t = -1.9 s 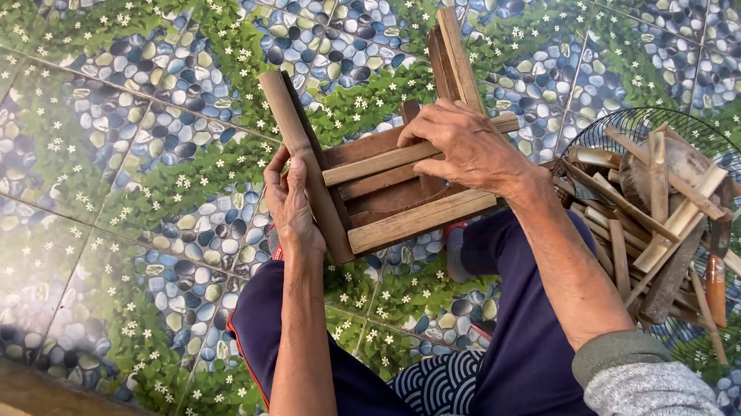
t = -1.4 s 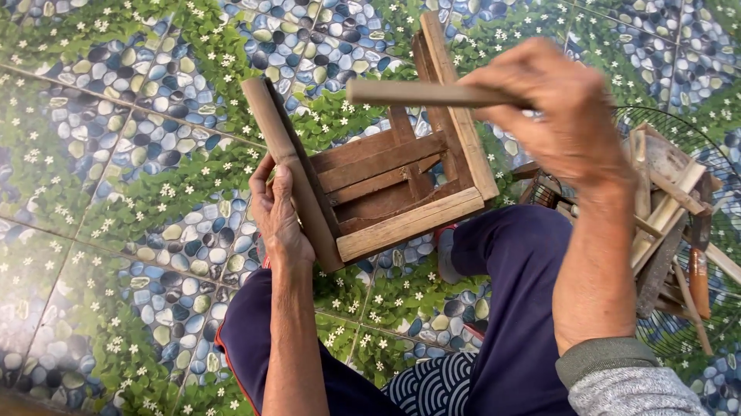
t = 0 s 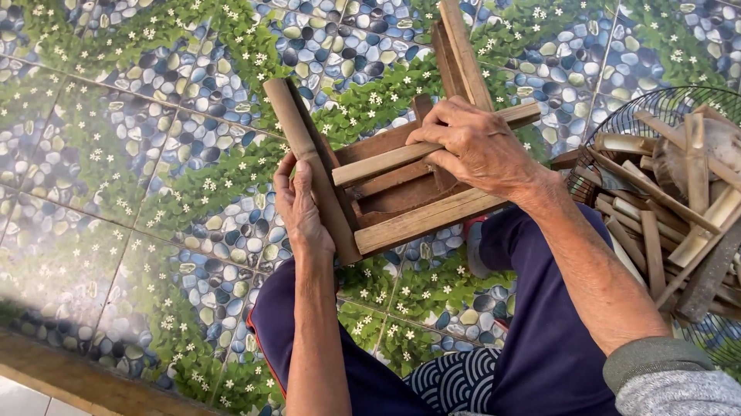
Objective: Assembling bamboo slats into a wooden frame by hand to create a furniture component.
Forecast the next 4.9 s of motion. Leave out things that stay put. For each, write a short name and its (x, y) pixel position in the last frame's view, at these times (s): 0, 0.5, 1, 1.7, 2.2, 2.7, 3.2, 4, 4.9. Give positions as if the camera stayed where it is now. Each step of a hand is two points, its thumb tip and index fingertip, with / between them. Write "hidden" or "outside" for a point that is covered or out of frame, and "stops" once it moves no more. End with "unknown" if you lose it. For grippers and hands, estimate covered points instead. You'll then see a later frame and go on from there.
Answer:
wooden stool frame with bamboo trim: (394, 179) (391, 182) (393, 183) (386, 185) (385, 187) (378, 189) (397, 186) (388, 185) (382, 184)
pair of stacked bamboo slats: (435, 144) (427, 147) (425, 147) (419, 147) (420, 143) (424, 144) (422, 148) (434, 141) (437, 145)
right hand: (426, 155)/(416, 142) (417, 155)/(409, 145) (408, 159)/(405, 145) (401, 150)/(403, 141) (411, 126)/(398, 109) (408, 154)/(384, 125) (398, 163)/(386, 143) (419, 148)/(401, 123) (407, 146)/(403, 142)

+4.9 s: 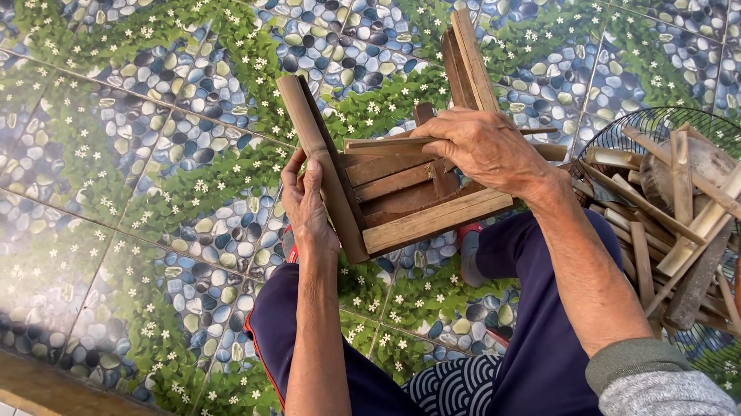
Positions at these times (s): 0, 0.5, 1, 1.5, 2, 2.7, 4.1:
pair of stacked bamboo slats: (452, 144) (445, 142) (437, 186) (427, 219) (429, 273) (382, 230) (436, 146)
left hand: (312, 160)/(300, 151) (293, 166)/(282, 146) (368, 220)/(365, 174) (381, 246)/(358, 182) (416, 317)/(395, 277) (342, 259)/(334, 228) (326, 201)/(304, 175)
right hand: (420, 145)/(414, 142) (416, 143)/(409, 139) (415, 196)/(395, 171) (424, 223)/(395, 195) (420, 309)/(398, 277) (384, 244)/(369, 202) (406, 164)/(404, 155)

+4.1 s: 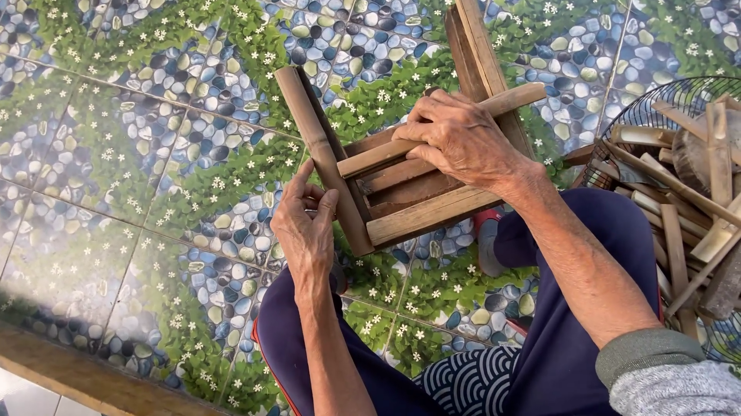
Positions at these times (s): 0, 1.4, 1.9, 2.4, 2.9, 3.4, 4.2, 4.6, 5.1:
wooden stool frame with bamboo trim: (403, 176) (405, 178) (410, 173) (426, 173) (424, 172) (420, 171) stops
left hand: (330, 192)/(307, 167) (334, 194)/(307, 166) (329, 185)/(305, 164) (331, 185)/(318, 164) (331, 183)/(317, 165) (330, 179)/(320, 163) (343, 176)/(331, 161) (345, 172)/(341, 157) (347, 171)/(344, 158)
right hand: (409, 151)/(406, 142) (410, 159)/(406, 147) (434, 133)/(422, 107) (540, 122)/(528, 119) (535, 138)/(514, 110) (524, 141)/(503, 109) (506, 115)/(504, 100) (480, 116)/(493, 88) (463, 117)/(483, 97)

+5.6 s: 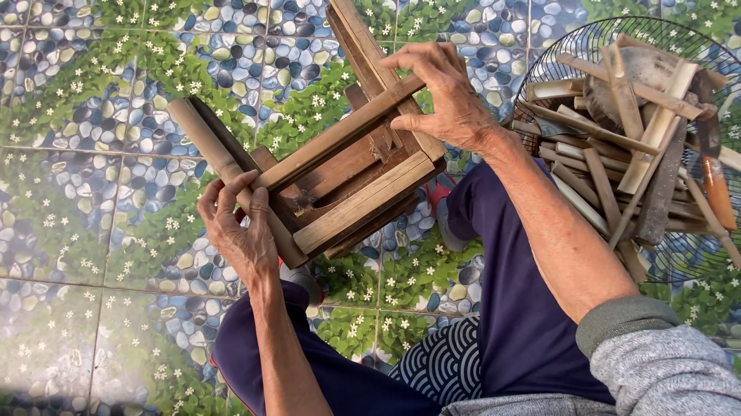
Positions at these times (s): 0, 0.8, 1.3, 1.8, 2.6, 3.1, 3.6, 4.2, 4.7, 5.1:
left hand: (260, 189)/(256, 177) (264, 189)/(252, 176) (261, 192)/(253, 178) (237, 198)/(220, 171) (235, 202)/(213, 180) stops
right hand: (386, 123)/(387, 67) (401, 90)/(409, 52) (397, 94)/(410, 47) (394, 94)/(393, 73) (393, 95)/(390, 85) stops

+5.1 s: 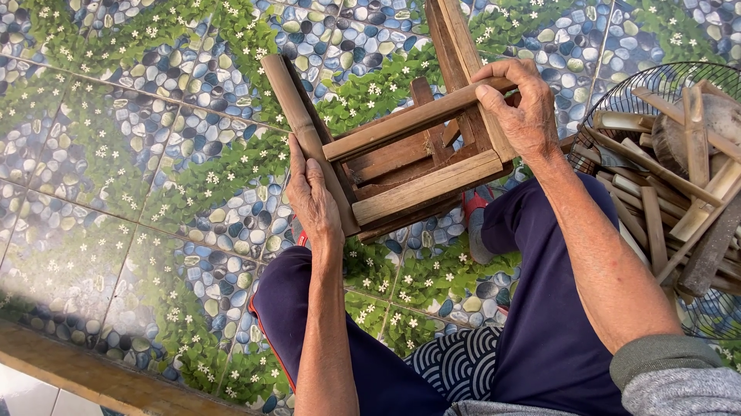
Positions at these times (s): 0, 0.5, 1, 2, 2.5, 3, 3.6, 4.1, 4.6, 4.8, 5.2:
left hand: (307, 162)/(288, 135) (308, 163)/(287, 135) (302, 156)/(290, 135) (288, 161)/(289, 147) (299, 155)/(293, 142) (298, 156)/(293, 142) (299, 157)/(293, 142) (301, 158)/(295, 144) stops
right hand: (481, 90)/(478, 80) (481, 90)/(478, 80) (515, 67)/(507, 48) (548, 54)/(502, 68) (531, 55)/(490, 69) (508, 67)/(490, 66) (484, 83)/(483, 71) stops

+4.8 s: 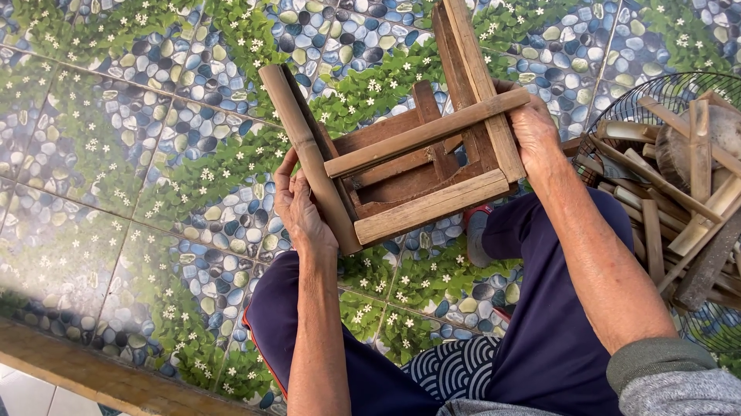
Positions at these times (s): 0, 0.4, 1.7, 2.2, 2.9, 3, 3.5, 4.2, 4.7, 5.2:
right hand: (488, 96)/(486, 83) (489, 94)/(487, 83) (397, 234)/(392, 213) (396, 234)/(392, 214) (395, 233)/(392, 214) (395, 234)/(392, 215) (394, 234)/(394, 214) (394, 233)/(392, 213) (390, 246)/(383, 219) (375, 320)/(386, 318)

